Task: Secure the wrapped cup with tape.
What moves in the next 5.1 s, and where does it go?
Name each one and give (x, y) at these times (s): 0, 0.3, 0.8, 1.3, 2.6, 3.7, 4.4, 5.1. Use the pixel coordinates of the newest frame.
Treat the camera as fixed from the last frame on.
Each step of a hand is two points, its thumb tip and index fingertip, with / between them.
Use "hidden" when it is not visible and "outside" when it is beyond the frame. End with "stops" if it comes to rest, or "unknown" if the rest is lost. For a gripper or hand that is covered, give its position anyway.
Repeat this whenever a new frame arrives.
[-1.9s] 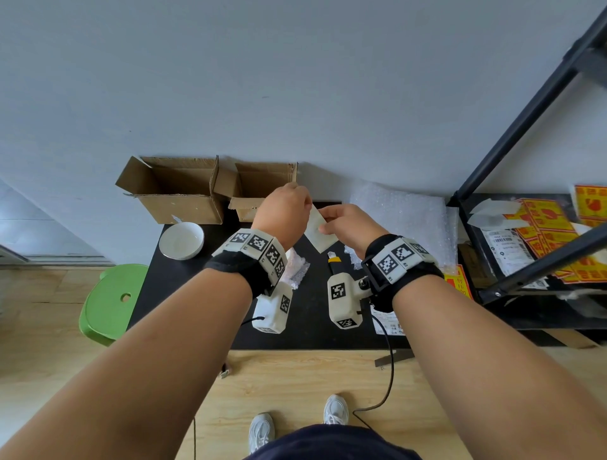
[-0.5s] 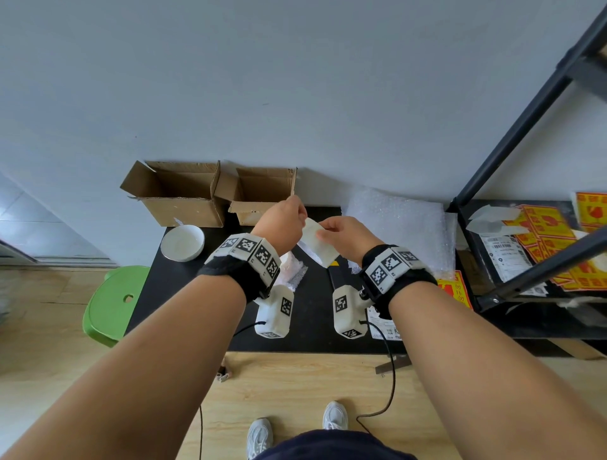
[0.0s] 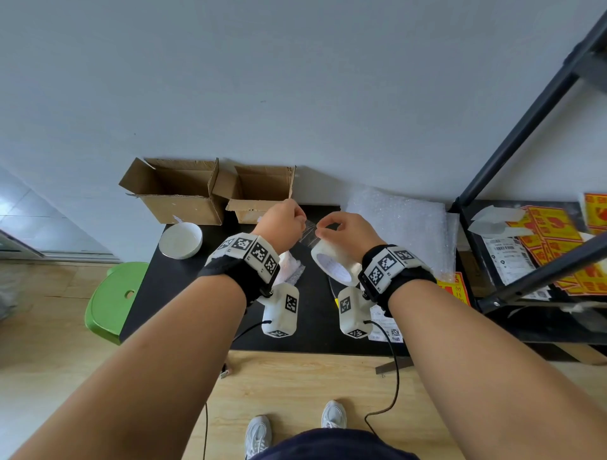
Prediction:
roll of clear tape: (333, 262) (336, 260) (320, 271) (314, 273) (322, 265) (317, 265) (304, 255) (295, 268)
bubble-wrapped cup: (288, 269) (288, 269) (276, 263) (270, 260) (274, 247) (279, 274) (286, 271) (272, 267)
left hand: (298, 216)/(303, 220) (298, 214)/(303, 218) (271, 277)/(272, 251) (290, 287)/(276, 253) (282, 265)/(263, 235) (268, 265)/(266, 250) (281, 269)/(270, 275) (280, 242)/(279, 246)
right hand: (320, 227)/(319, 226) (320, 228)/(319, 236) (314, 240)/(313, 249) (311, 244)/(311, 254) (321, 235)/(319, 244) (315, 233)/(315, 243) (306, 227)/(311, 230) (291, 239)/(292, 251)

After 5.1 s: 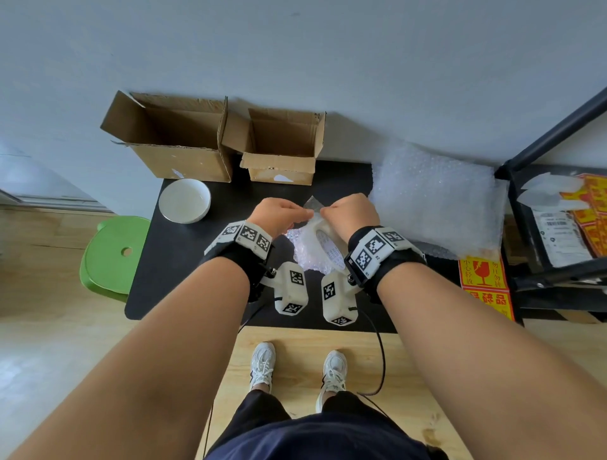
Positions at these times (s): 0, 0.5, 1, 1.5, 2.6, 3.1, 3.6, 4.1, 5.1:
roll of clear tape: (327, 243) (331, 241) (324, 237) (329, 230) (322, 232) (321, 232) (336, 248) (356, 288) (362, 289)
bubble-wrapped cup: (306, 248) (306, 248) (306, 248) (306, 248) (306, 248) (309, 256) (317, 259) (335, 244) (331, 246)
left hand: (310, 212)/(307, 216) (308, 207)/(300, 214) (300, 199)/(294, 209) (296, 194)/(289, 200) (299, 223)/(299, 220) (304, 239)/(308, 240) (305, 232)/(318, 231) (302, 234)/(314, 225) (339, 231)/(310, 252)
right hand: (323, 208)/(325, 224) (327, 202)/(340, 211) (314, 199)/(332, 207) (324, 205)/(331, 220) (316, 197)/(326, 201) (320, 198)/(332, 218) (329, 216)/(343, 229) (351, 261)/(361, 269) (347, 260)/(366, 267)

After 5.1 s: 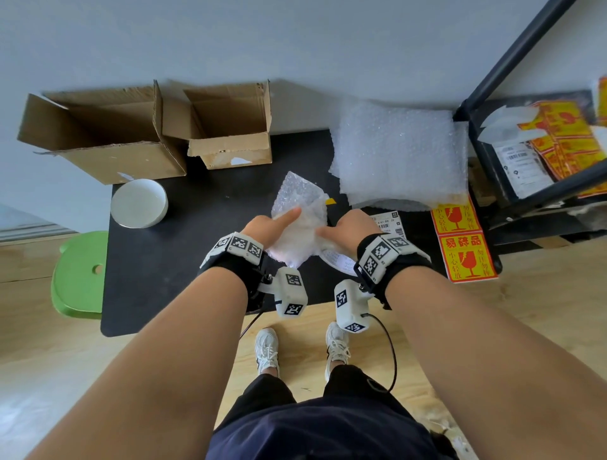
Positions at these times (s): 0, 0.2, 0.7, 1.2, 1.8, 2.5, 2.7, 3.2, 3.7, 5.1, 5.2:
roll of clear tape: (337, 257) (328, 253) (318, 245) (329, 234) (313, 194) (323, 203) (327, 213) stops
bubble-wrapped cup: (297, 220) (288, 205) (268, 196) (267, 194) (273, 195) (276, 195) (276, 195) (268, 202) (272, 193) (252, 231) (253, 233)
yellow and black utility knife: (330, 204) (330, 204) (330, 204) (330, 204) (330, 204) (330, 204) (330, 204) (347, 213) (351, 193) (323, 194) (317, 206)
left hand: (305, 204)/(282, 231) (290, 186)/(273, 211) (267, 176)/(262, 200) (262, 169)/(263, 195) (256, 163)/(259, 201) (301, 200)/(253, 187) (298, 197)/(249, 190) (284, 202)/(241, 195) (289, 203)/(248, 183) (258, 210)/(242, 232) (264, 208)/(241, 231)
right hand: (319, 232)/(338, 235) (309, 220)/(332, 231) (294, 196)/(326, 216) (313, 201)/(336, 212) (307, 179)/(320, 190) (327, 185)/(326, 186) (371, 196)/(365, 197) (339, 242)/(350, 218) (353, 209)/(354, 214) (311, 188)/(318, 196) (308, 194)/(310, 194)

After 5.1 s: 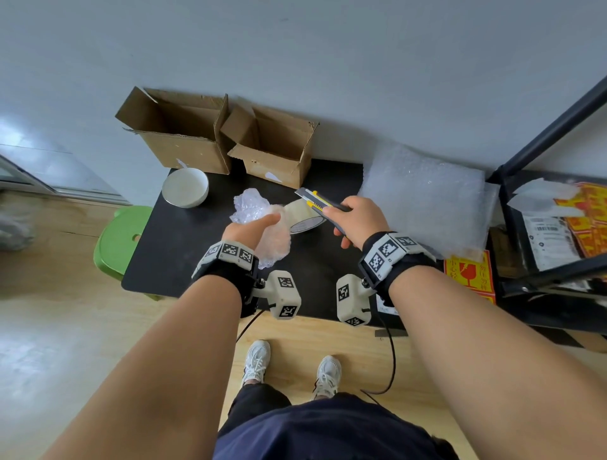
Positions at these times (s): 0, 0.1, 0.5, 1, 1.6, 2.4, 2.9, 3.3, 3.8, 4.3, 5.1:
roll of clear tape: (304, 215) (304, 215) (304, 215) (304, 215) (304, 215) (234, 203) (240, 198) (275, 210) (273, 200) (291, 197) (302, 208)
bubble-wrapped cup: (266, 229) (266, 230) (266, 233) (264, 236) (253, 225) (223, 210) (230, 204) (225, 194) (254, 187) (241, 187) (241, 187)
yellow and black utility knife: (323, 203) (315, 211) (313, 216) (307, 220) (331, 222) hidden hidden (318, 253) stops
left hand: (277, 213)/(259, 231) (281, 213)/(258, 229) (278, 212)/(250, 229) (274, 216)/(244, 231) (269, 214)/(242, 230) (257, 213)/(236, 222) (263, 213)/(245, 212) (257, 201)/(234, 209) (276, 222)/(249, 187) (309, 204)/(304, 211) (320, 212)/(323, 191)
right hand: (326, 205)/(332, 214) (321, 209)/(325, 211) (316, 220)/(314, 213) (310, 224)/(310, 218) (338, 233)/(344, 214) (267, 209)/(261, 198) (271, 214)/(275, 214) (298, 213)/(301, 210) (304, 202)/(297, 194) (316, 185)/(308, 183) (333, 191)/(329, 195)

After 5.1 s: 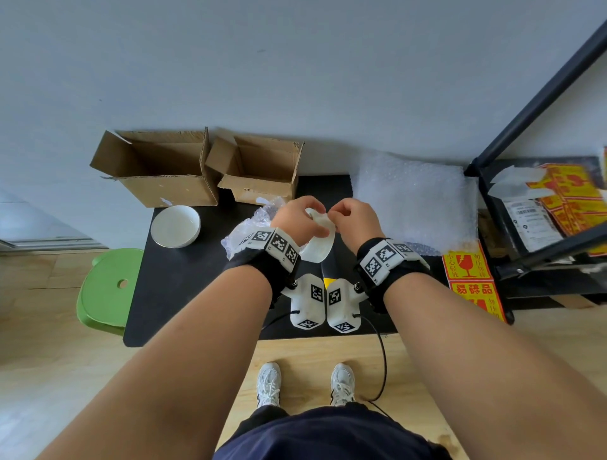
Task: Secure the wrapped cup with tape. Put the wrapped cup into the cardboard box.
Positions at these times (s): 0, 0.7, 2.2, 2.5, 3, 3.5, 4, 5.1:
roll of clear tape: (319, 238) (321, 237) (334, 270) (349, 265) stops
bubble-wrapped cup: (251, 230) (251, 230) (251, 230) (233, 236) (232, 248) (249, 219) (278, 177) (243, 219)
small cardboard box: (261, 169) (261, 169) (261, 169) (261, 169) (261, 169) (263, 170) (258, 169) (261, 223)
left hand: (325, 233)/(323, 212) (333, 225)/(327, 208) (227, 242)/(228, 227) (235, 249)/(241, 238) (248, 254)/(247, 241) (220, 192)/(237, 174) (225, 193)/(239, 181) (217, 224)/(228, 222)
right hand: (333, 210)/(329, 214) (335, 207)/(331, 202) (323, 247)/(327, 245) (268, 233)/(265, 218) (267, 277)/(269, 235) (266, 241)/(295, 207) (291, 201)/(316, 170) (244, 228)/(269, 206)

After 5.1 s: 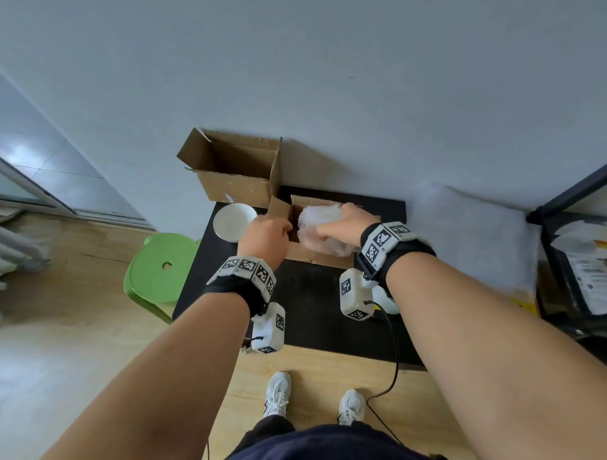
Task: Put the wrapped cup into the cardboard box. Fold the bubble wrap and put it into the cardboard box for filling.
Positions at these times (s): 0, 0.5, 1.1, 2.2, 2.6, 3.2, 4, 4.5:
bubble-wrapped cup: (321, 228) (310, 221) (312, 230) (313, 228) (355, 230) (355, 230) (355, 230) hidden
small cardboard box: (318, 233) (319, 224) (320, 229) (321, 224) (336, 222) (363, 225) stops
bubble wrap sheet: (474, 239) (474, 239) (474, 239) (474, 239) (474, 239) (474, 239) (488, 230) (473, 207)
left hand: (282, 227)/(290, 227) (285, 234)/(290, 223) (285, 235)/(291, 214) (286, 232)/(292, 211) (342, 209)/(353, 194) (434, 243)/(452, 225) (459, 203)/(465, 177) (438, 170)/(446, 171)
right hand: (310, 236)/(332, 220) (317, 240)/(325, 206) (324, 237)/(318, 220) (321, 224)/(318, 216) (414, 213)/(403, 203) (522, 265)/(523, 251) (566, 227)/(555, 228) (555, 190)/(559, 199)

